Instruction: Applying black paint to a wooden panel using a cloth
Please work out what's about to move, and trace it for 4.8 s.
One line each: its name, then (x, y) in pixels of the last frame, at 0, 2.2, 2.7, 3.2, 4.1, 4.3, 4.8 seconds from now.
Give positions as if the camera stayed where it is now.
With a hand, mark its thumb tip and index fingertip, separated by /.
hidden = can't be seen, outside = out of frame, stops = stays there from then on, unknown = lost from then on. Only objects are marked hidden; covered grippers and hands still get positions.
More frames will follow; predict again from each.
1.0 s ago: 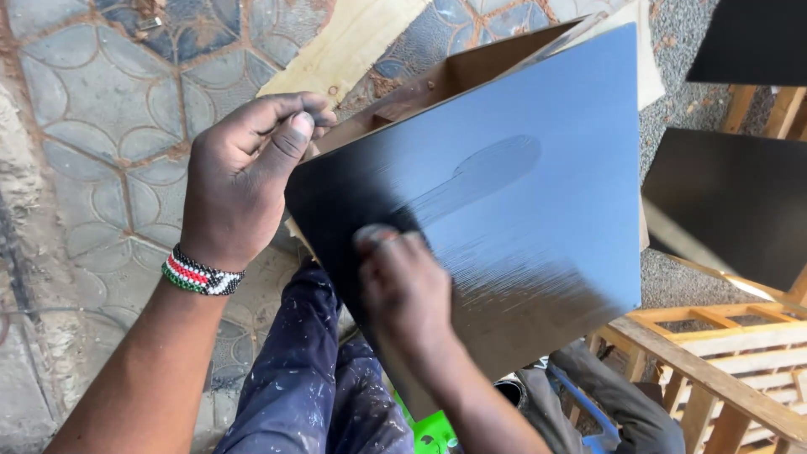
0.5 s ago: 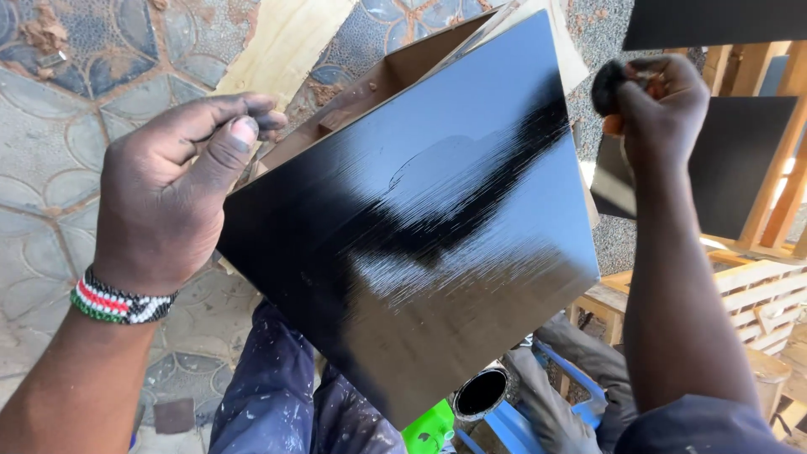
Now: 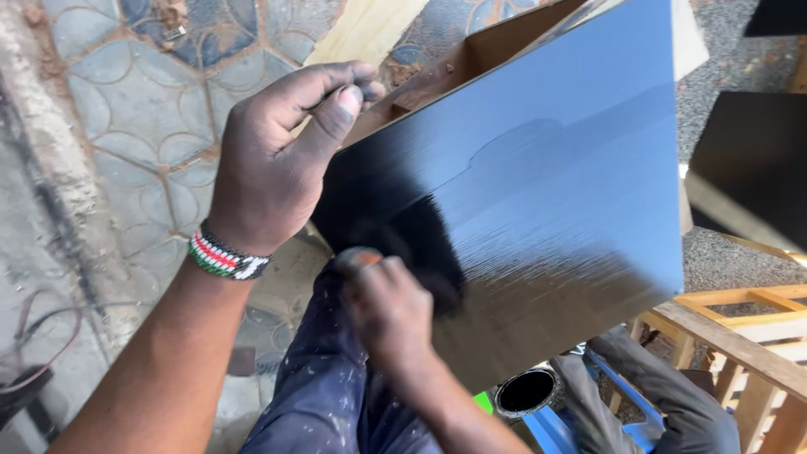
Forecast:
paint-stained orange cloth pad: (358, 262) (607, 81) (552, 101) (248, 219) (558, 47) (273, 166) (555, 270)
left hand: (355, 95)/(367, 76) (356, 39)/(366, 35) (345, 22)/(357, 24) outside (191, 27)/(224, 29) (104, 23)/(148, 22) (232, 237)/(244, 214)
right hand: (350, 286)/(347, 269) (617, 74)/(603, 74) (568, 90)/(562, 87) (285, 227)/(281, 224) (562, 37)/(559, 32) (292, 174)/(290, 167) (575, 264)/(566, 264)

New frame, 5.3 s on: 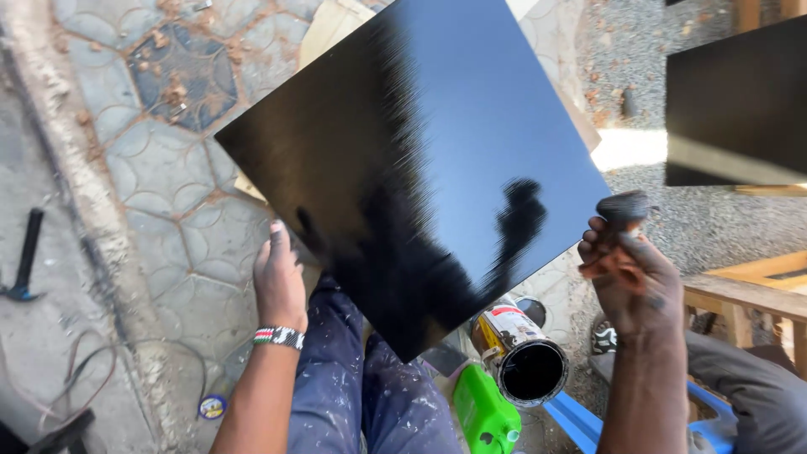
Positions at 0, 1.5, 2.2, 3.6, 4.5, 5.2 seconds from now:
glossy black wooden panel: (414, 164) (412, 194) (10, 194) outside outside outside
paint-stained orange cloth pad: (619, 224) (588, 92) (286, 123) outside outside outside
left hand: (271, 227)/(283, 230) (250, 232)/(265, 274) outside outside outside outside
right hand: (623, 233)/(608, 216) (583, 98)/(565, 108) (271, 121)/(260, 129) outside outside outside

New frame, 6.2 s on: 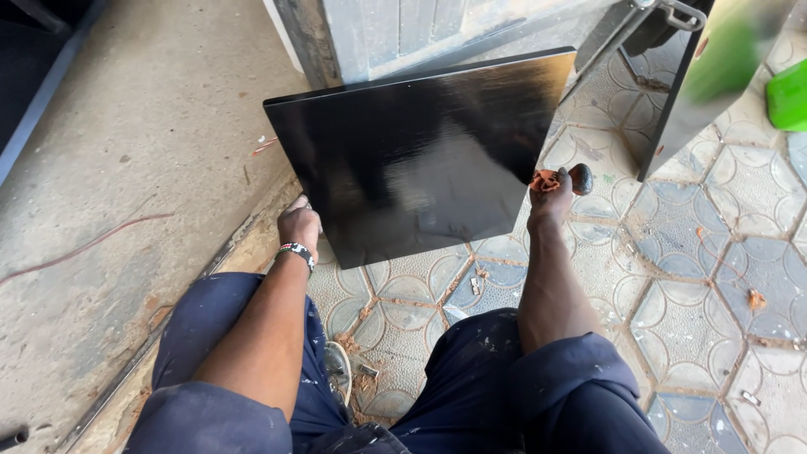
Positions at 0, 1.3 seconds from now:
paint-stained orange cloth pad: (561, 180) (619, 182)
left hand: (314, 219)/(307, 195) (502, 231)/(497, 249)
right hand: (567, 167)/(560, 163) (613, 176)/(612, 174)

